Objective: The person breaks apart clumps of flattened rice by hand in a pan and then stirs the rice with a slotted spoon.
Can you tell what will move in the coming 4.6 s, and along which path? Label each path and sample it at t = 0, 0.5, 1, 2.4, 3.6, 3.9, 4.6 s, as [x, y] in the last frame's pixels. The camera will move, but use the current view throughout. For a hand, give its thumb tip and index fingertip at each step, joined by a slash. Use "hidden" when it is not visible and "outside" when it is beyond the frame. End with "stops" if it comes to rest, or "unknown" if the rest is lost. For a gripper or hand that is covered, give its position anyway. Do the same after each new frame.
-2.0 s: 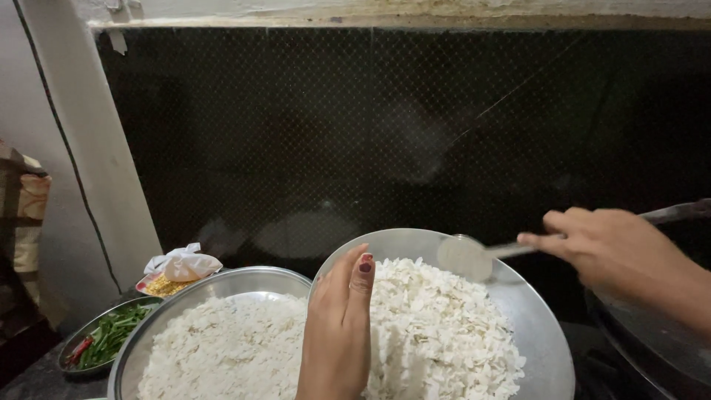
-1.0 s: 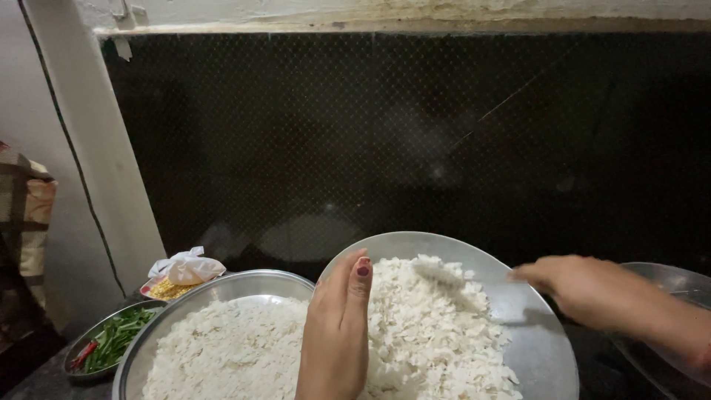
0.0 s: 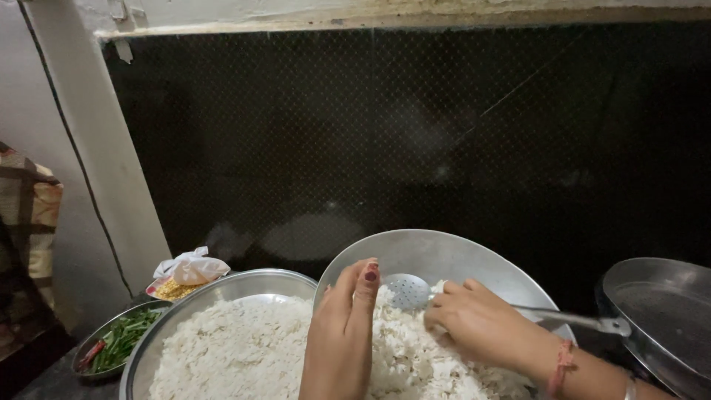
left hand: [370, 259]/[371, 266] [451, 300]/[447, 307] [444, 301]/[443, 299] [432, 308]/[432, 312] [436, 307]/[445, 309] [438, 306]/[455, 313] [453, 304]/[466, 327]
right hand: [435, 341]/[425, 331] [456, 301]/[453, 294] [459, 312]/[460, 300] [470, 317]/[469, 315] [467, 328]/[465, 311] [465, 322]/[457, 309] [478, 334]/[470, 312]

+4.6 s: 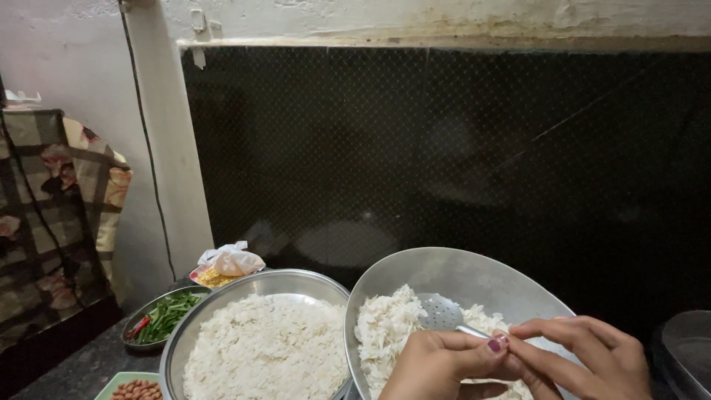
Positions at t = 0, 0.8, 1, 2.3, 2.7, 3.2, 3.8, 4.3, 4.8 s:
metal slotted spoon: [475, 332] [475, 332] [475, 332] [475, 332] [475, 332] [500, 359] [514, 273] [523, 340] [537, 287]
left hand: [497, 336]/[510, 363] [495, 335]/[503, 353] [498, 337]/[508, 357] [499, 304]/[459, 332] [473, 313]/[461, 306] [484, 326]/[462, 257] [455, 300]/[440, 243] [453, 297]/[429, 244] [452, 297]/[431, 246]
right hand: [520, 373]/[513, 348] [516, 367]/[514, 349] [514, 365]/[518, 350] [534, 336]/[529, 318] [522, 352]/[512, 323] [517, 357]/[509, 328] [559, 284]/[535, 273] [532, 347]/[517, 342] [572, 285]/[577, 296]

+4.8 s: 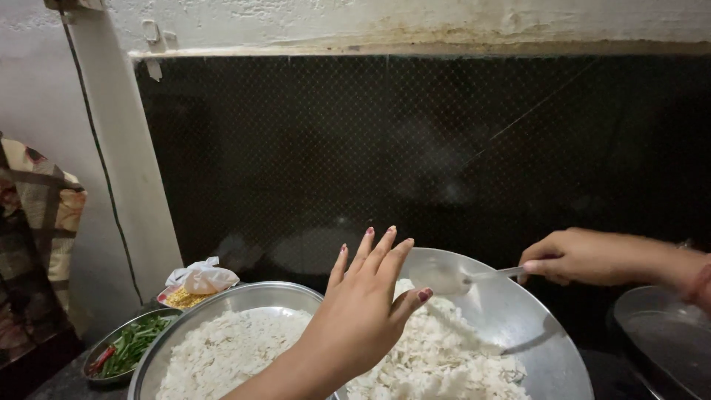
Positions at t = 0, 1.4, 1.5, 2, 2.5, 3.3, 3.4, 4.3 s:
metal slotted spoon: [502, 273] [530, 273] [529, 250] [455, 279] [506, 304] [492, 332] [493, 322] [512, 340]
left hand: [428, 290]/[403, 243] [414, 283]/[396, 237] [413, 282]/[396, 238] [410, 278]/[391, 236] [407, 269]/[387, 227] [406, 271]/[382, 233] [407, 272]/[384, 234] [412, 276]/[389, 238]
right hand: [532, 269]/[537, 279] [551, 277]/[546, 268] [564, 256]/[552, 244] [468, 282]/[456, 279] [525, 295]/[513, 299] [504, 332]/[491, 328] [510, 319]/[508, 334] [514, 344]/[506, 347]

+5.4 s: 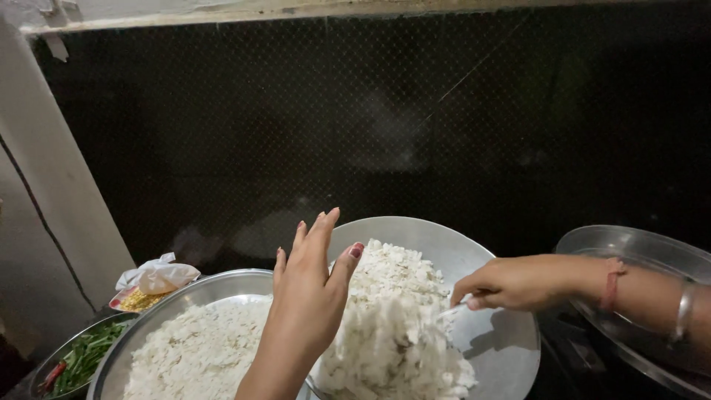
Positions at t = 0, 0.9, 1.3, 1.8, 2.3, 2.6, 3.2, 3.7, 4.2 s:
metal slotted spoon: [457, 307] [428, 325] [469, 315] [468, 218] [476, 284] [450, 289] [483, 224] [453, 284] [473, 243]
left hand: [355, 245]/[333, 210] [336, 236]/[311, 206] [341, 238]/[319, 212] [342, 237]/[318, 214] [338, 240]/[316, 218] [336, 242]/[311, 223] stops
right hand: [467, 308]/[455, 309] [491, 319]/[427, 312] [533, 308]/[496, 310] [510, 214]/[476, 206] [491, 290]/[466, 281] [478, 286]/[479, 296] [510, 226]/[493, 216] [469, 286]/[444, 284] [505, 235]/[496, 243]

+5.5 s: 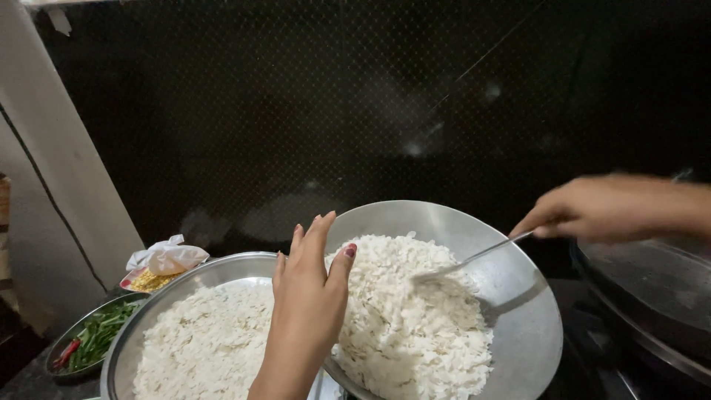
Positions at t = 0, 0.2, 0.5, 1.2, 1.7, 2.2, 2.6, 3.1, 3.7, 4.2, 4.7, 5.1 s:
metal slotted spoon: [494, 248] [530, 199] [439, 209] [489, 243] [487, 201] [440, 273] [515, 230] [512, 293] [517, 236] [511, 318] [488, 280] [417, 344]
left hand: [348, 246]/[329, 215] [350, 244]/[330, 216] [346, 243]/[326, 217] [337, 240]/[312, 224] [347, 244]/[321, 222] [345, 246]/[321, 219] [355, 241]/[329, 220] [360, 245]/[337, 219] [359, 245]/[338, 220] [355, 242]/[337, 215] [343, 239]/[334, 213] [334, 235]/[325, 207]
right hand: [542, 234]/[526, 232] [574, 195]/[546, 185] [469, 200]/[443, 200] [513, 220]/[496, 227] [520, 193]/[498, 192] [461, 266]/[460, 280] [544, 224]/[531, 218] [533, 296]/[514, 288] [557, 230]/[544, 229] [548, 328]/[526, 318] [530, 288]/[527, 295] [492, 373]/[441, 341]

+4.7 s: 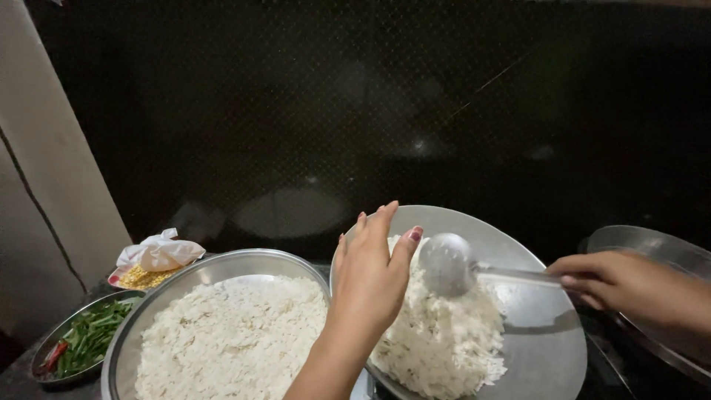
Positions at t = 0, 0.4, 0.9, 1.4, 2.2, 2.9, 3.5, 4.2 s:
metal slotted spoon: [520, 277] [467, 337] [536, 328] [557, 278] [505, 323] [572, 264] [508, 322] [531, 292]
left hand: [413, 232]/[391, 205] [407, 227]/[386, 200] [403, 227]/[385, 201] [404, 231]/[386, 207] [397, 230]/[383, 208] [398, 235]/[384, 210] stops
right hand: [565, 284]/[558, 291] [551, 363]/[489, 334] [581, 356]/[575, 343] [614, 320]/[600, 297] [514, 328]/[509, 326] [606, 293]/[603, 270] [519, 328]/[518, 328] [567, 309]/[570, 319]

